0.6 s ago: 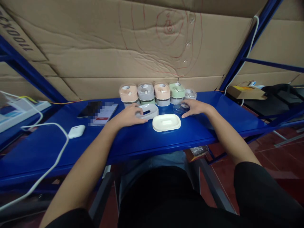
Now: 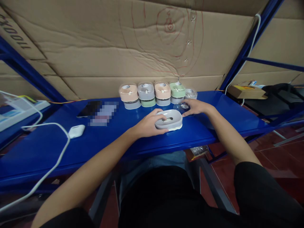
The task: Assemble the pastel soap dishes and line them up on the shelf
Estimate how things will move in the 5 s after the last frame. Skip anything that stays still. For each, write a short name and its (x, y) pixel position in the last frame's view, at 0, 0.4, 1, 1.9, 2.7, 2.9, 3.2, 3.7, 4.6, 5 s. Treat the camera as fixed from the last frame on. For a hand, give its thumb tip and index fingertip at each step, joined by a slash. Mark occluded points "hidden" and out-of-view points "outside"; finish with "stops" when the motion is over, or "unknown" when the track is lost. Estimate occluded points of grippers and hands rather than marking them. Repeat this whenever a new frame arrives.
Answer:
grey slotted soap dish insert: (169, 118) (169, 119) (169, 118) (166, 119) (167, 119) (167, 120) (167, 119) (165, 116) (191, 89) (192, 89)
clear plastic soap dish lid: (182, 108) (182, 108) (182, 107) (181, 102) (166, 115) (166, 116) (166, 117) (165, 114) (191, 87) (192, 87)
left hand: (167, 131)/(167, 123) (164, 132)/(167, 122) (167, 130)/(167, 112) (164, 132)/(163, 109) (167, 131)/(159, 102) (167, 132)/(158, 103) (166, 132)/(161, 105) (163, 126)/(158, 103) (160, 119)/(156, 105) (160, 119)/(157, 106)
right hand: (181, 118)/(177, 104) (181, 115)/(178, 103) (180, 115)/(177, 104) (179, 113)/(176, 99) (168, 126)/(158, 109) (169, 127)/(157, 110) (169, 128)/(158, 110) (169, 128)/(160, 105) (188, 86)/(199, 83) (190, 88)/(198, 84)

